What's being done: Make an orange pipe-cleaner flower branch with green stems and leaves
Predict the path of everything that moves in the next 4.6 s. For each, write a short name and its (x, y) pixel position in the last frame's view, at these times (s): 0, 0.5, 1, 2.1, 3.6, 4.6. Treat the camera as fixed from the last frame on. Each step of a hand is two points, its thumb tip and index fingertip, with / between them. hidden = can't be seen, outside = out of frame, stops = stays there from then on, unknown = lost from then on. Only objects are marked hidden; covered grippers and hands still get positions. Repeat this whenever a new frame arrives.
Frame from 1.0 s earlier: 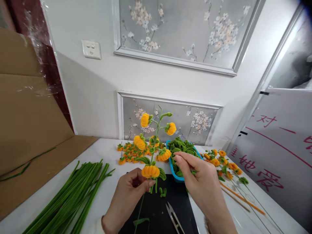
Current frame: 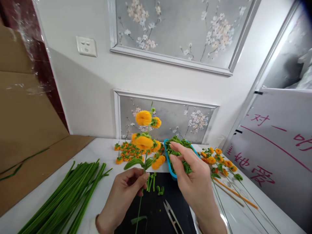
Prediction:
orange pipe-cleaner flower branch: (146, 153) (153, 152) (154, 153) (134, 147) (173, 133) (133, 153)
left hand: (150, 174)/(147, 182) (153, 180)/(148, 188) (154, 182)/(149, 187) (141, 165)/(137, 169) (145, 166)/(147, 160) (106, 146)/(102, 137)
right hand: (175, 158)/(171, 145) (171, 155)/(173, 139) (173, 155)/(172, 143) (147, 185)/(148, 192) (165, 158)/(163, 163) (155, 185)/(153, 197)

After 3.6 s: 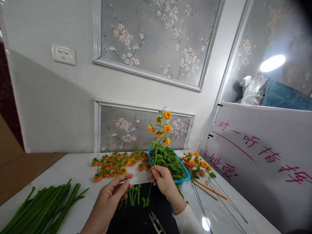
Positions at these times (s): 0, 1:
orange pipe-cleaner flower branch: (158, 143) (118, 167)
left hand: (131, 179)/(133, 174) (89, 162)/(85, 153)
right hand: (150, 169)/(149, 174) (141, 198)/(139, 213)

